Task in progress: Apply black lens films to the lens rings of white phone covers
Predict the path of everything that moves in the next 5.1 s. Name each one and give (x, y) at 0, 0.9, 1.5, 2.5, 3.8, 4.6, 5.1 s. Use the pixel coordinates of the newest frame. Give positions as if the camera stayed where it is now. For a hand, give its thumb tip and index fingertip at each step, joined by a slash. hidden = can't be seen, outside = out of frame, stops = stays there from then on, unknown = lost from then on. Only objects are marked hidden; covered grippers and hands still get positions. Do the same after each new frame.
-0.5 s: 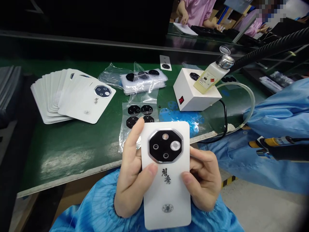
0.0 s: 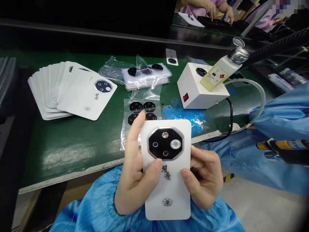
white phone back cover: (167, 171) (159, 164) (158, 165) (156, 173) (186, 186) (247, 205) (153, 180)
small white wiping cloth: (157, 139) (157, 139) (157, 139) hidden hidden (171, 128) (180, 126)
left hand: (162, 159)/(142, 113) (156, 156)/(133, 108) (155, 156)/(143, 113) (155, 153)/(125, 109) (193, 162)/(185, 131) (272, 178)/(263, 168) (157, 165)/(159, 135)
right hand: (186, 169)/(193, 147) (175, 170)/(192, 152) (173, 170)/(183, 149) (179, 168)/(183, 144) (164, 126)/(162, 130) (164, 127)/(165, 128) (181, 122)/(179, 122)

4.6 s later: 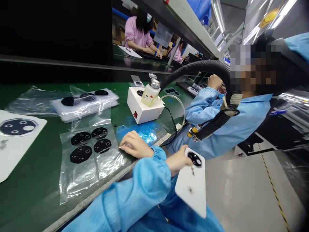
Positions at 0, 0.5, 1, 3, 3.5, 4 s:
white phone back cover: (192, 180) (106, 213) (89, 219) (102, 206) hidden hidden
small white wiping cloth: (127, 146) (128, 142) (117, 138) (158, 88) (158, 78) (157, 79)
left hand: (196, 153)/(193, 148) (107, 192)/(112, 160) (86, 190)/(96, 156) (101, 193)/(111, 162) unknown
right hand: (119, 148)/(121, 148) (128, 139)/(128, 139) (115, 136)/(118, 133) (158, 88)/(156, 89) (155, 76)/(157, 78) (158, 76)/(155, 78)

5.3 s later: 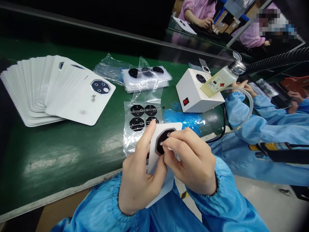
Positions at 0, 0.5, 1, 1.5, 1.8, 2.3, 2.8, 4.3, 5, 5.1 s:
white phone back cover: (161, 164) (163, 166) (174, 189) (173, 182) (171, 177) (166, 164) (166, 169) (165, 158) (171, 182) (170, 183)
small white wiping cloth: (165, 144) (167, 145) (173, 151) (180, 159) (170, 152) (177, 155) (184, 157) (183, 159) (208, 176) (207, 176)
left hand: (161, 155)/(153, 122) (165, 158)/(156, 123) (173, 169)/(157, 126) (171, 166)/(158, 125) (169, 163)/(160, 125) (166, 161)/(165, 125) (166, 161)/(156, 124) (162, 161)/(151, 135) (162, 161)/(143, 122) (161, 161)/(141, 122)

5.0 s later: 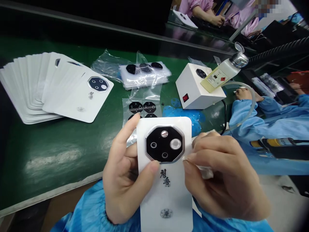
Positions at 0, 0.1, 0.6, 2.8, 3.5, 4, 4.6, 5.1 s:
white phone back cover: (165, 178) (165, 178) (164, 171) (165, 170) (159, 176) (130, 157) (137, 167) (154, 177)
small white wiping cloth: (204, 171) (203, 172) (191, 166) (187, 166) (187, 152) (187, 144) hidden hidden
left hand: (158, 157)/(137, 117) (156, 157)/(135, 116) (157, 156)/(135, 114) (156, 160)/(136, 118) (152, 157)/(121, 117) (116, 142)/(73, 109) (135, 150)/(95, 115) unknown
right hand: (185, 159)/(187, 163) (187, 158)/(188, 162) (177, 154)/(177, 160) (175, 154)/(173, 159) unknown

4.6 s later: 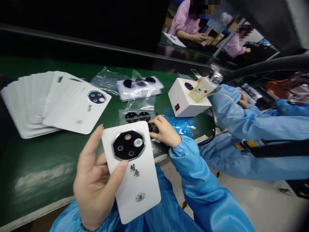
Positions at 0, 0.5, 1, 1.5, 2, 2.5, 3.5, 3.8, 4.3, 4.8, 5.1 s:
white phone back cover: (133, 171) (147, 178) (167, 187) (165, 187) (165, 186) (164, 184) (154, 172) (152, 169) (151, 171) stops
black octagonal lens film: (153, 128) (146, 128) (147, 127) (146, 126) (146, 127) (147, 128) (176, 147) (156, 149) stops
right hand: (148, 133)/(148, 124) (148, 131)/(147, 123) (149, 129)/(147, 124) (148, 129)/(146, 122) (149, 130)/(145, 122) (148, 131)/(146, 124) (175, 156)/(181, 130) (163, 155)/(162, 138) (162, 155)/(161, 136) (163, 155)/(159, 141) (163, 156)/(159, 141)

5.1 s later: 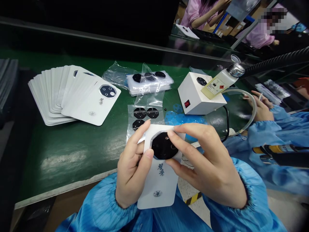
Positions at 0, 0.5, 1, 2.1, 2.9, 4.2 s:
white phone back cover: (160, 168) (162, 171) (164, 174) (164, 180) (166, 179) (168, 175)
black octagonal lens film: (165, 146) (167, 147) (169, 149) (172, 149) (173, 148) (171, 146)
left hand: (152, 147)/(146, 122) (155, 150)/(147, 121) (157, 154)/(146, 119) (159, 152)/(149, 116) (163, 153)/(151, 113) (163, 151)/(148, 115)
right hand: (172, 153)/(169, 137) (176, 155)/(170, 138) (181, 160)/(173, 139) (182, 159)/(178, 136) (183, 160)/(179, 136) (184, 139)/(199, 150)

